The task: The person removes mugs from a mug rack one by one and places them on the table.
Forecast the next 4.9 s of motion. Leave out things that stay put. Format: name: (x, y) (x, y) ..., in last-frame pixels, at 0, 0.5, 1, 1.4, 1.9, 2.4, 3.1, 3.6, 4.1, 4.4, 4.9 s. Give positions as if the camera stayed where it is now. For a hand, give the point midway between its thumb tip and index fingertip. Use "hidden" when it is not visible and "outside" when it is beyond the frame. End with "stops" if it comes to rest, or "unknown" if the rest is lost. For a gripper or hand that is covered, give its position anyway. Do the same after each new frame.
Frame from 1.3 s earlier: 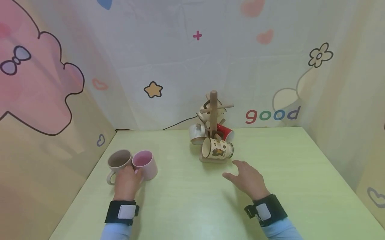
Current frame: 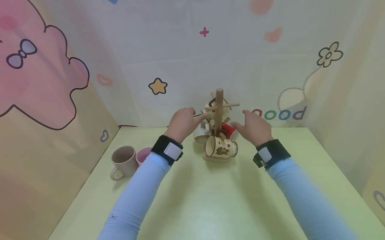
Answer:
cream patterned mug with dark rim: (212, 111) (214, 110) (214, 110) (216, 104) (214, 110) (211, 110) (210, 110) (209, 111) (209, 113) stops
left hand: (203, 118) (212, 114) (213, 113) (220, 120) (211, 109) (208, 97) (214, 99) (211, 100) (209, 103) stops
right hand: (238, 119) (235, 105) (235, 105) (236, 102) (239, 103) (221, 118) (220, 119) (222, 120) (228, 116) (231, 115) (234, 114)

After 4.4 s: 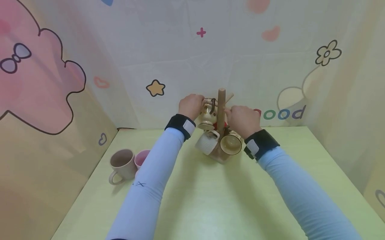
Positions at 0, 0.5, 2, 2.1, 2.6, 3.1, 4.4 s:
cream patterned mug with dark rim: (208, 115) (209, 116) (213, 118) (213, 118) (214, 119) stops
left hand: (207, 104) (207, 105) (210, 107) (210, 108) (212, 109) stops
right hand: (230, 116) (232, 115) (239, 110) (239, 110) (240, 107) stops

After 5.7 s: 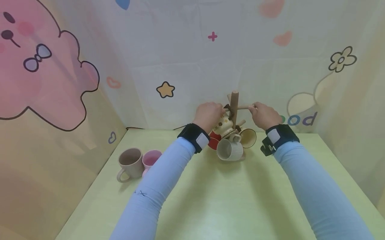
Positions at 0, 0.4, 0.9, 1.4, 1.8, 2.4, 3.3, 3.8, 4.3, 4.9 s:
wooden mug rack: (233, 122) (231, 119) (232, 117) (232, 112) (233, 106) (233, 107) (232, 107) (231, 107) (230, 110) (228, 111)
left hand: (223, 115) (222, 118) (227, 118) (219, 105) (218, 98) (226, 99) (224, 102) (221, 103) (218, 105) (216, 106)
right hand: (249, 108) (247, 109) (247, 106) (252, 105) (234, 118) (226, 119) (227, 119) (228, 120) (233, 120) (239, 118)

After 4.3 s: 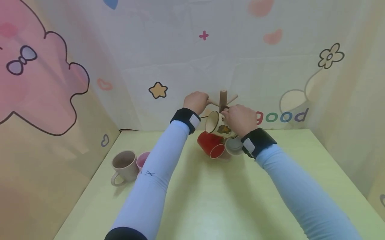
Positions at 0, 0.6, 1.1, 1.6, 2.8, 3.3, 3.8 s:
wooden mug rack: (223, 109) (221, 110) (221, 110) (219, 109) (218, 112) (220, 113) (218, 119)
cream patterned mug with dark rim: (219, 125) (222, 124) (224, 123) (225, 124) (229, 123) stops
left hand: (211, 104) (209, 106) (208, 107) (208, 109) (209, 111) (207, 113) (201, 121)
right hand: (226, 118) (232, 116) (233, 115) (233, 114) (235, 111) (240, 108) (249, 114)

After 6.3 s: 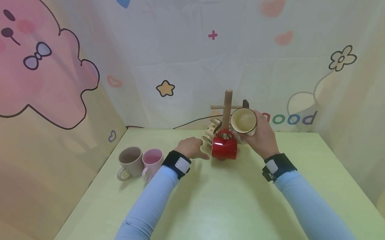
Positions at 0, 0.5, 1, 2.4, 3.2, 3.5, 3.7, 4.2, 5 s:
cream patterned mug with dark rim: (244, 121) (260, 124) (259, 139) (234, 171) (232, 183) (232, 185) (233, 184) (231, 182) (215, 171)
left hand: (207, 150) (207, 150) (207, 151) (218, 156) (224, 172) (223, 173) (223, 174) (220, 175) (206, 170)
right hand: (243, 124) (255, 125) (255, 138) (234, 167) (231, 176) (232, 177) (233, 176) (233, 173) (241, 158)

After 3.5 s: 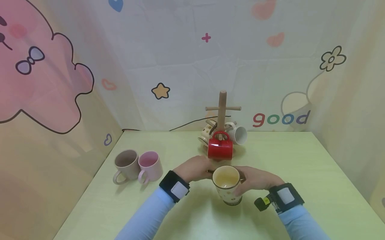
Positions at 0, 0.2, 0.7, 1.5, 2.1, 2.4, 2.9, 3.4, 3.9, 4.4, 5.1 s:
cream patterned mug with dark rim: (227, 185) (228, 184) (226, 182) (211, 172) (189, 163) (179, 161) (173, 160) (171, 162) (171, 158) stops
left hand: (219, 174) (219, 175) (216, 175) (202, 171) (185, 166) (177, 163) (171, 164) (172, 166) (173, 168) (172, 164) (187, 158)
right hand: (228, 178) (229, 177) (229, 173) (237, 159) (243, 169) (242, 171) stops

